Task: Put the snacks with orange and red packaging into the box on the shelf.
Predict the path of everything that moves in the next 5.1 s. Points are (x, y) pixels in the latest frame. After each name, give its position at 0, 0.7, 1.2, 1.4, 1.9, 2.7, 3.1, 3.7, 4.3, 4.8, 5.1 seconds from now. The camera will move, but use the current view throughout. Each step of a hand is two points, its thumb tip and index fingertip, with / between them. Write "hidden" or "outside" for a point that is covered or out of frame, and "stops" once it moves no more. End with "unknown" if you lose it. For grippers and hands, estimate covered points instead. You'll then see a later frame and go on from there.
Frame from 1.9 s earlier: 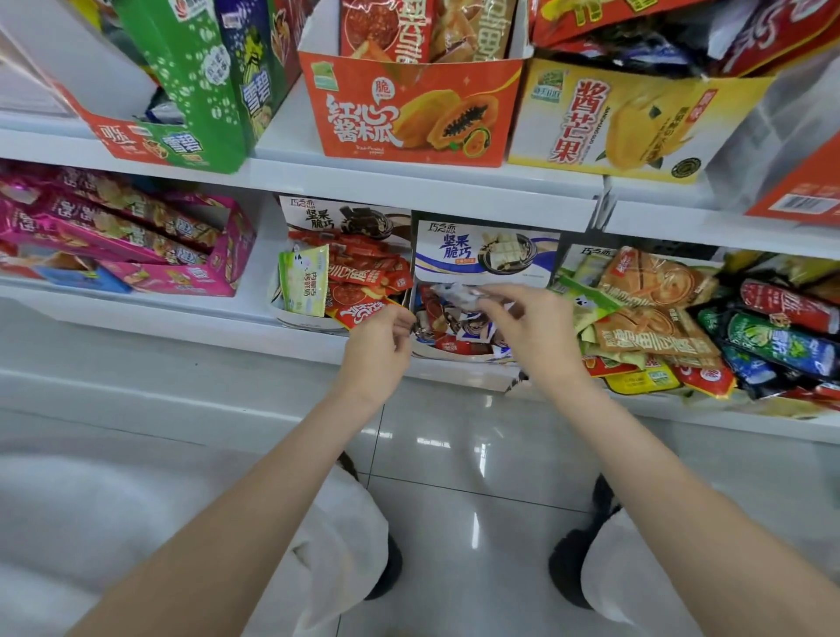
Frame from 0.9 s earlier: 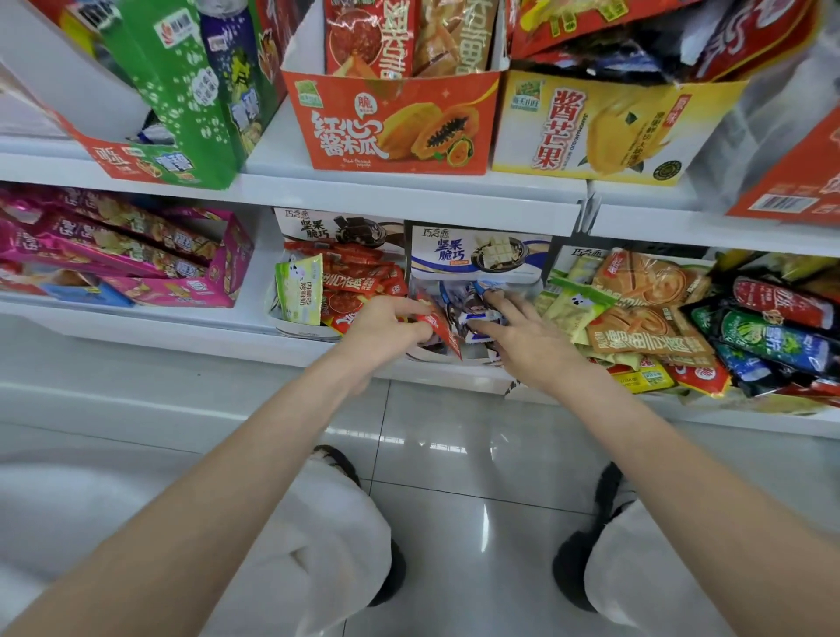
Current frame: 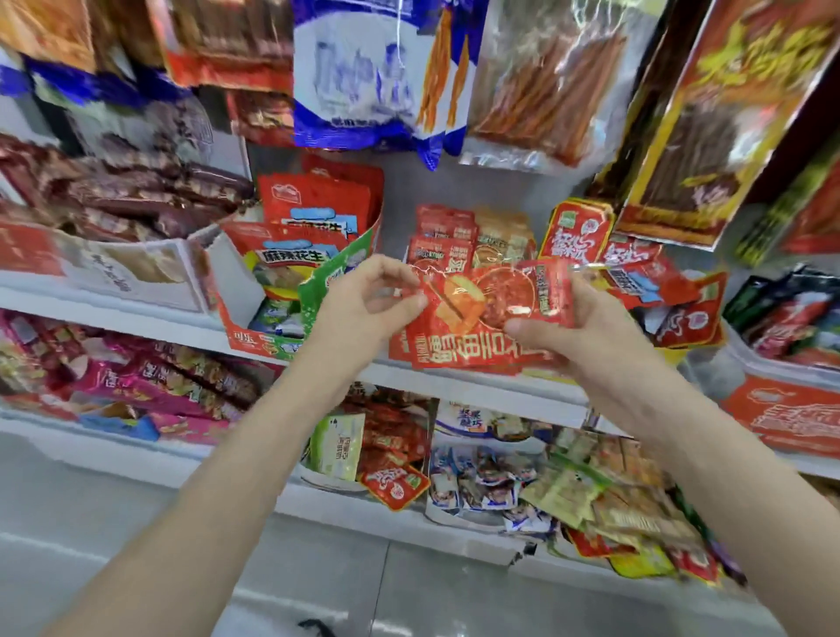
red and orange tofu snack packet: (483, 315) (425, 287) (430, 267) (435, 271) (443, 270) (444, 266) (449, 261) (443, 266) (441, 283) stops
pair of black-edged red and green snack packets: hidden hidden hidden (475, 317) (472, 323) (529, 274) (556, 269) (562, 277) (579, 309) outside outside
left hand: (424, 299)/(419, 285) (381, 308)/(399, 288) (419, 281)/(434, 291) (428, 286)/(443, 288) (431, 292)/(446, 291) (434, 292)/(448, 287) (457, 284)/(474, 271) (477, 292)/(477, 270) (503, 299)/(500, 235) (703, 322)/(754, 303) (822, 309)/(827, 296)
right hand: (501, 324)/(508, 281) (422, 301)/(437, 232) (442, 243)/(434, 219) (439, 263)/(439, 219) (480, 332)/(460, 302) (566, 228)/(534, 244) (603, 228)/(568, 239) (608, 246)/(578, 259) (647, 258)/(600, 275) outside outside

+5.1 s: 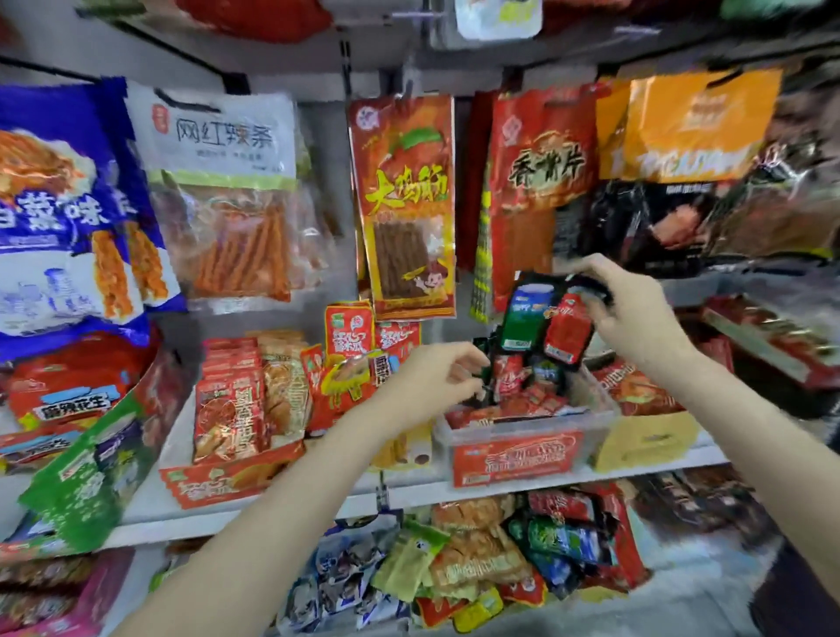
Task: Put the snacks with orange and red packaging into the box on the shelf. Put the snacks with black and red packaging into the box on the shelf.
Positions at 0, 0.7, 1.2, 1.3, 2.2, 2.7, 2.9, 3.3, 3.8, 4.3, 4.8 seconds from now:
pair of black-edged red and green snack packets: (549, 320) (540, 352) (543, 364) (543, 367) hidden hidden hidden hidden hidden hidden hidden
red and orange tofu snack packet: (514, 408) (521, 397) (432, 361) (392, 378) (218, 417) (216, 417) (218, 419) (219, 406) (217, 395) stops
left hand: (480, 379)/(489, 363) (510, 404)/(490, 383) (415, 380)/(417, 378) (375, 401)/(375, 397) (175, 428)/(183, 401) (177, 429)/(184, 397) (176, 430)/(184, 397) (190, 427)/(207, 414) (189, 437)/(208, 412) (204, 418)/(212, 393) (203, 422)/(209, 393)
right hand: (589, 297)/(567, 274) (563, 342)/(556, 334) (466, 341)/(461, 313) (410, 366)/(406, 337) (250, 414)/(254, 373) (234, 422)/(252, 387) (232, 415)/(240, 404) (227, 417)/(256, 370) (234, 413)/(251, 332) (223, 409)/(249, 360) (227, 405)/(239, 330)

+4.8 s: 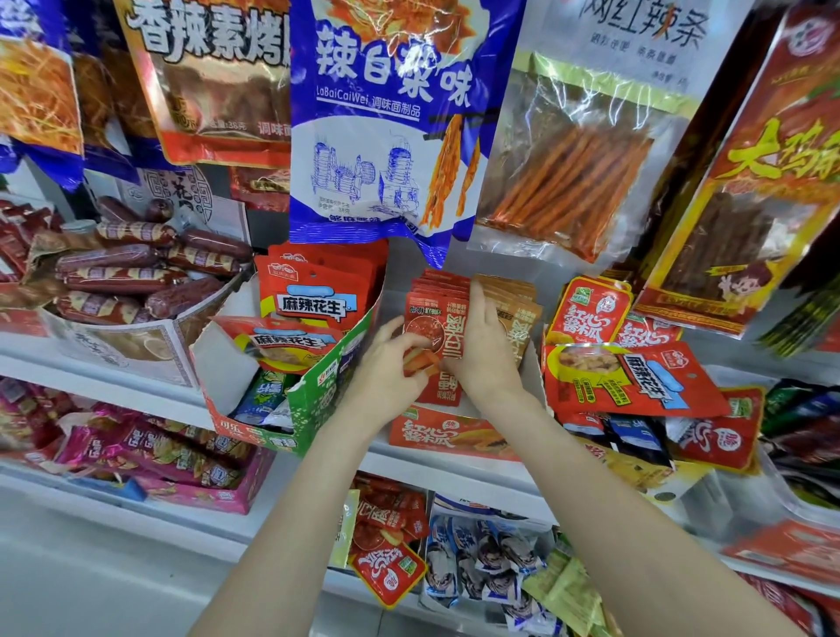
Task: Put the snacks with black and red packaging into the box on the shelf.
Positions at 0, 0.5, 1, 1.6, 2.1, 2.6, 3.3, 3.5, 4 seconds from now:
red and yellow spicy peanut packet: (285, 347) (285, 347) (285, 347) (280, 330) (288, 327) (303, 322) stops
white and purple chocolate bar: hidden hidden (297, 402) (297, 402) (319, 363) (395, 313) (485, 570) (457, 560) (455, 558)
left hand: (423, 367)/(430, 337) (419, 358)/(423, 342) (195, 385)/(224, 365) (210, 366)/(235, 325) (218, 366)/(241, 329) (204, 365)/(227, 336) (364, 513)/(383, 490) (362, 496)/(385, 478) (219, 419)/(226, 365)
right hand: (437, 354)/(474, 277) (445, 365)/(483, 296) (289, 394)/(275, 338) (262, 431)/(251, 386) (308, 340)/(277, 336) (426, 317)/(407, 270) (487, 585)/(501, 570) (478, 597)/(482, 566) (280, 393)/(268, 356)

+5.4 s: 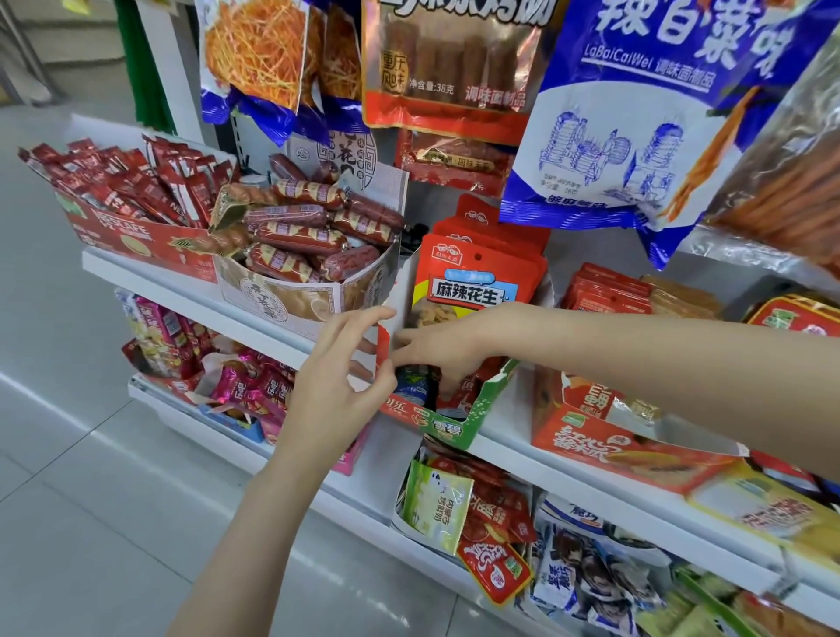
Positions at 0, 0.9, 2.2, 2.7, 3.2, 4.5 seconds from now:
bunch of black-edged red and green snack packets: (427, 385) (451, 341) outside outside outside outside
left hand: (390, 360)/(401, 311) (388, 359)/(402, 310) outside outside outside outside
right hand: (440, 395)/(382, 372) (443, 337)/(441, 324) outside outside outside outside

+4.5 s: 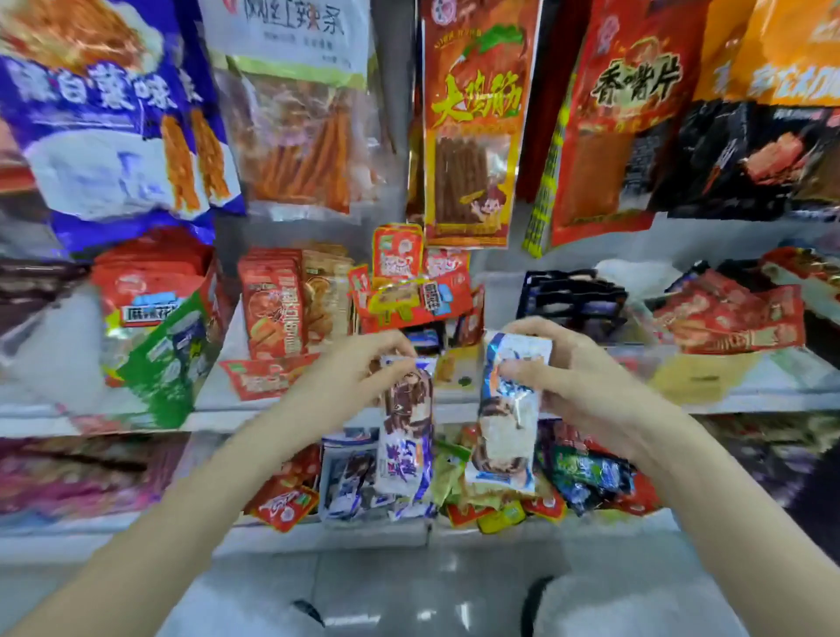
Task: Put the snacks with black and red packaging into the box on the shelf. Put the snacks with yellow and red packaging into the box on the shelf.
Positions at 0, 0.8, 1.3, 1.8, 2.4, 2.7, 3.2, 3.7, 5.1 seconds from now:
white and purple chocolate bar: (406, 427) (341, 522) (327, 499) (344, 494) (347, 490) hidden hidden hidden hidden
white and blue chocolate bar: (509, 410) (374, 508) (358, 483) (378, 483) (368, 483) hidden hidden hidden hidden
light green snack packets: (448, 470) (448, 470) (448, 470) (448, 470) (448, 470) (423, 485) (454, 477) (450, 479) (414, 491)
left hand: (422, 365)/(419, 371) (331, 478)/(337, 482) (308, 495)/(324, 487) (342, 513)/(359, 489) (341, 508)/(351, 467) (388, 523)/(397, 473) (404, 517)/(411, 487) (395, 512)/(405, 494) (311, 499)/(330, 472)
right hand: (486, 376)/(492, 349) (364, 512)/(354, 509) (350, 477)/(359, 473) (381, 465)/(386, 454) (382, 474)/(386, 458) (415, 508)/(420, 471) (464, 501)/(454, 498) (461, 500)/(450, 498) (441, 466)/(443, 460)

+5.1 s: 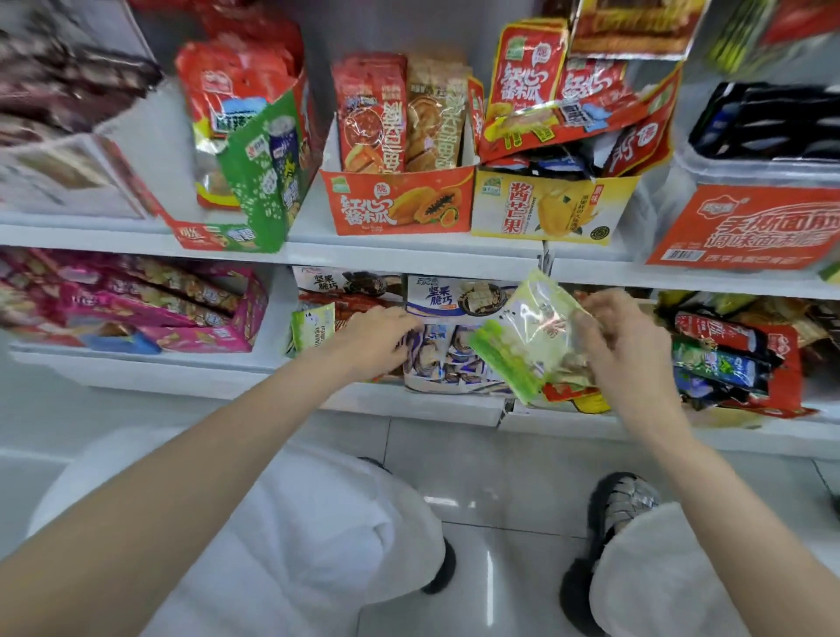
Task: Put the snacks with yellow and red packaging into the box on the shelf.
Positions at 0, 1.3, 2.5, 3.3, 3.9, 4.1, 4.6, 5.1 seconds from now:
light green snack packets: (533, 336) outside outside outside stops
red and orange tofu snack packet: hidden hidden outside outside outside outside (693, 161) (447, 133)
red and orange tofu snack packet: hidden hidden outside outside outside outside (757, 189) (453, 145)
left hand: (404, 343)/(422, 322) outside outside outside outside outside (671, 59)/(676, 80) (406, 133)/(408, 60)
right hand: (572, 311)/(573, 307) outside outside outside outside outside (750, 77)/(754, 92) (455, 115)/(450, 38)

